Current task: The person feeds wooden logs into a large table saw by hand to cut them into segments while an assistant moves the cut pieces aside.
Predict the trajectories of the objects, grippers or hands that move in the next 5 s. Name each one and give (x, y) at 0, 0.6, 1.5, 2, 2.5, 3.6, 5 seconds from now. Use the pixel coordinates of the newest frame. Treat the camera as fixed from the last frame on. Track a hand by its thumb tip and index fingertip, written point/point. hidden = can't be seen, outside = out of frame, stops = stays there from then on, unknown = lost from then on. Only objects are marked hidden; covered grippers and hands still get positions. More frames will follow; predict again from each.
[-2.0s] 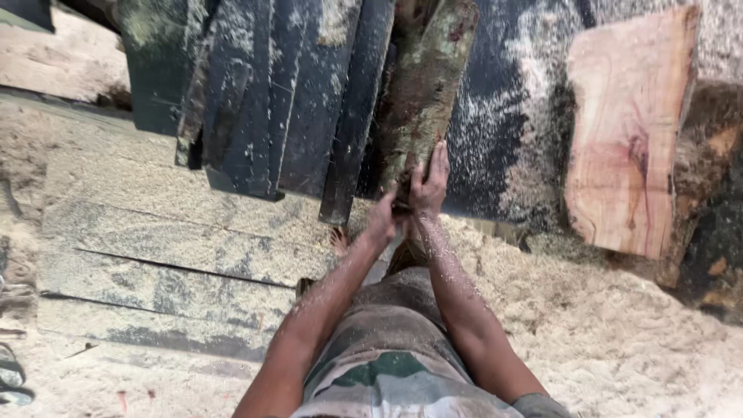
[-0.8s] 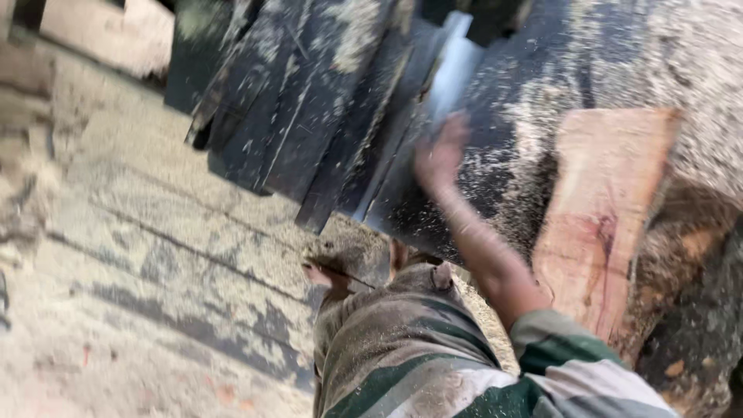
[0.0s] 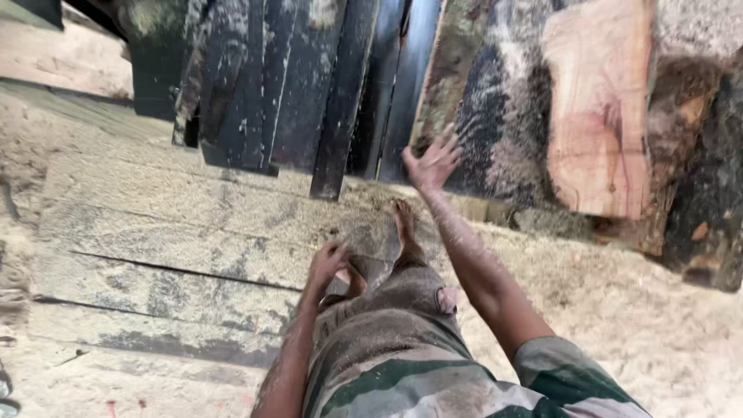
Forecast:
mossy bark-covered wood slab: (448, 75) (380, 115) (382, 22) hidden hidden hidden hidden
half log with pink cut face: (599, 107) (599, 107) (599, 107) (557, 113) (463, 131) (392, 84) (402, 63)
left hand: (345, 246)/(344, 246) (365, 208)/(376, 213) (376, 105)/(365, 109) (578, 204)/(539, 175) (423, 221)/(395, 222) (355, 195)/(341, 133) (371, 167)/(370, 131)
right hand: (408, 150)/(455, 126) (369, 223)/(388, 169) (611, 106)/(626, 100) (596, 107)/(600, 113) (460, 174)/(487, 139) (385, 156)/(440, 134) (417, 122)/(453, 112)

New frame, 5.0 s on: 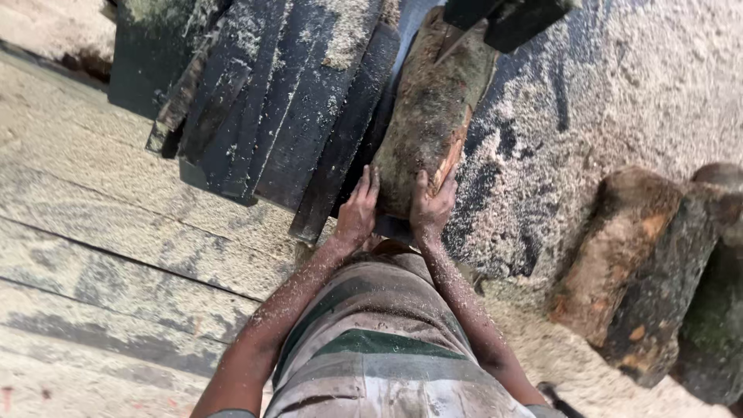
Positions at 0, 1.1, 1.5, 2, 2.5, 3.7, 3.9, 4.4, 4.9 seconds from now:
half log with pink cut face: (432, 116) (420, 127) (428, 98) (470, 32) (470, 32) (344, 169) (351, 153) (350, 156) (372, 82)
left hand: (368, 198)/(377, 164) (357, 274)/(345, 246) (341, 276)/(323, 255) (317, 310)/(304, 294) (242, 275)/(241, 269) (263, 254)/(225, 233) (296, 270)/(263, 237) (296, 236)/(295, 213) (311, 163)/(318, 140)
right hand: (428, 171)/(461, 166) (456, 137)/(473, 129) (451, 87)/(494, 83) (374, 263)/(387, 233) (413, 259)/(410, 249) (306, 184)/(376, 173) (310, 168)/(380, 157) (356, 214)/(373, 200) (380, 143)/(395, 134)

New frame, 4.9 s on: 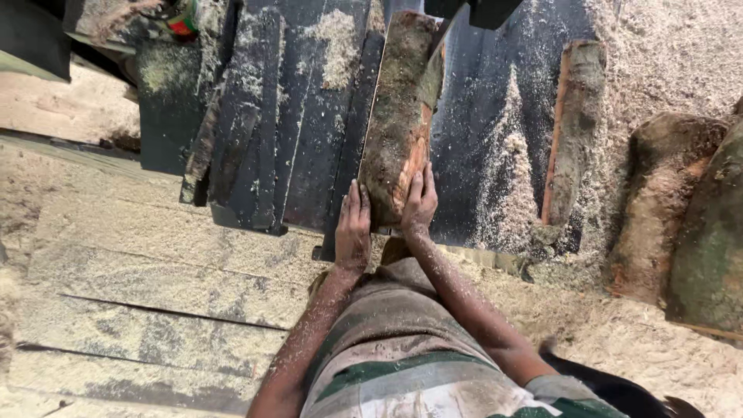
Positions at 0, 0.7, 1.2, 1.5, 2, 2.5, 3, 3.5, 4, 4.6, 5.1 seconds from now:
half log with pink cut face: (402, 122) (413, 56) (414, 53) (422, 57) (408, 74) hidden hidden hidden hidden hidden hidden
narrow brown bark slab: (574, 134) (574, 134) (574, 134) (574, 134) (574, 134) (574, 134) (577, 150) (470, 242) (366, 254) (365, 205) (362, 126)
long dark guide strip: (353, 145) (353, 145) (353, 145) (353, 145) (353, 145) (353, 145) (353, 145) (346, 155) (326, 174) stops
left hand: (361, 206)/(363, 185) (384, 128)/(383, 99) (388, 113)/(385, 87) (389, 110)/(388, 82) (381, 203)/(384, 183) (332, 326)/(321, 317) (357, 285)/(343, 271) (344, 269)/(352, 268) (300, 323)/(319, 328) (340, 285)/(349, 300) (339, 200)/(351, 218)
right hand: (421, 172)/(431, 160) (441, 91)/(445, 83) (447, 91)/(446, 79) (452, 89)/(450, 82) (460, 71)/(461, 68) (483, 211)/(518, 195) (535, 185)/(586, 174) (414, 298)/(470, 280) (351, 320)/(384, 284) (348, 275)/(375, 241) (466, 201)/(497, 179)

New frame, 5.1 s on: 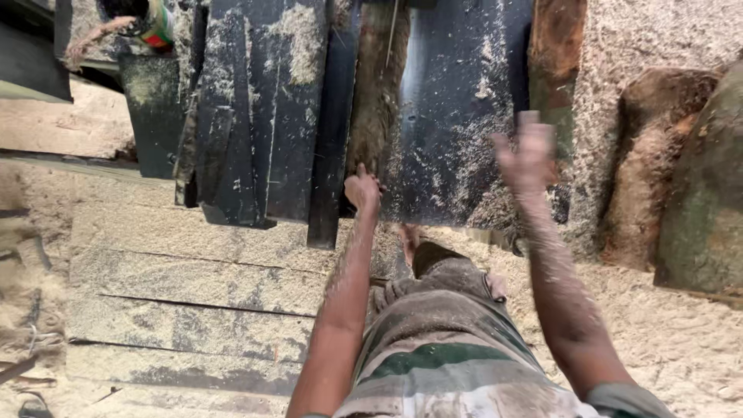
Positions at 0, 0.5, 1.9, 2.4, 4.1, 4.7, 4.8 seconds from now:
orange and green bark strip: (555, 81) (548, 121) (397, 116) (389, 66) (389, 30) stops
left hand: (363, 165)/(376, 182) (397, 192)/(402, 194) (383, 193)/(394, 208) (381, 133)/(391, 156) (304, 316)/(315, 322) (231, 274)/(235, 277) (230, 270)/(233, 272)
right hand: (488, 144)/(517, 118) (519, 183)/(543, 164) (388, 171)/(407, 146) (421, 140)/(423, 125) (440, 255)/(446, 268) (287, 177)/(298, 174) (266, 167)/(278, 162)

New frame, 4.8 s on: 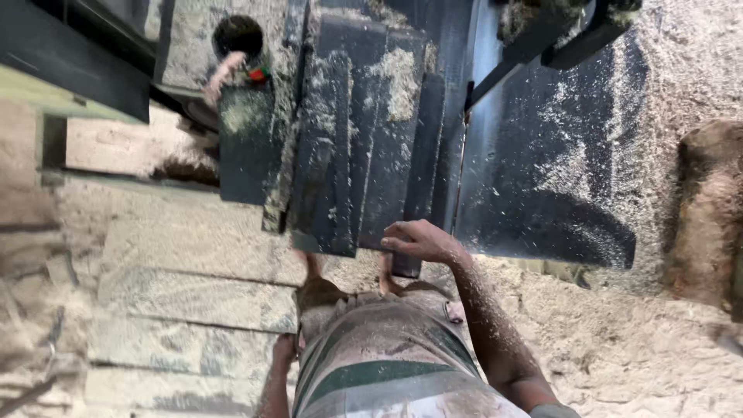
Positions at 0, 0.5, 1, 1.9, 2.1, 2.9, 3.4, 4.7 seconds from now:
wooden-handled oil brush: (223, 75) (223, 75) (253, 27) (535, 98) (665, 66) (587, 120) (541, 108) (544, 181)
left hand: (299, 334)/(301, 335) (267, 266)/(269, 276) (261, 290)/(267, 299) (284, 253)/(281, 257) (295, 249)/(293, 251) (305, 241)/(300, 244) (305, 232)/(303, 236) (308, 235)/(304, 240)
right hand: (386, 244)/(387, 236) (300, 119)/(318, 75) (295, 58)/(315, 57) (520, 150)/(517, 157) (613, 121)/(611, 121) (564, 153)/(557, 157) (520, 151)/(512, 160) (519, 229)/(535, 229)

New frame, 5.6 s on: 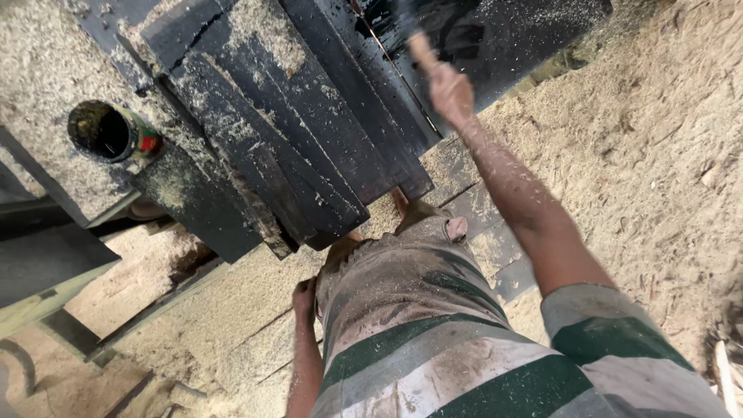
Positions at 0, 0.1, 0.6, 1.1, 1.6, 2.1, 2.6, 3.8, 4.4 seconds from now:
wooden-handled oil brush: (420, 49) (413, 57) (479, 118) (428, 116) outside outside outside outside (461, 36)
left hand: (314, 272)/(313, 276) (313, 271)/(313, 275) (316, 293)/(317, 290) (303, 268)/(304, 272) (328, 270)/(328, 278) (323, 272)/(326, 283) (322, 274)/(321, 285) (312, 270)/(317, 281) (315, 268)/(313, 271)
right hand: (442, 69)/(445, 71) (439, 72)/(444, 74) (485, 141)/(485, 151) (441, 140)/(433, 155) outside outside outside outside (493, 51)/(519, 46)

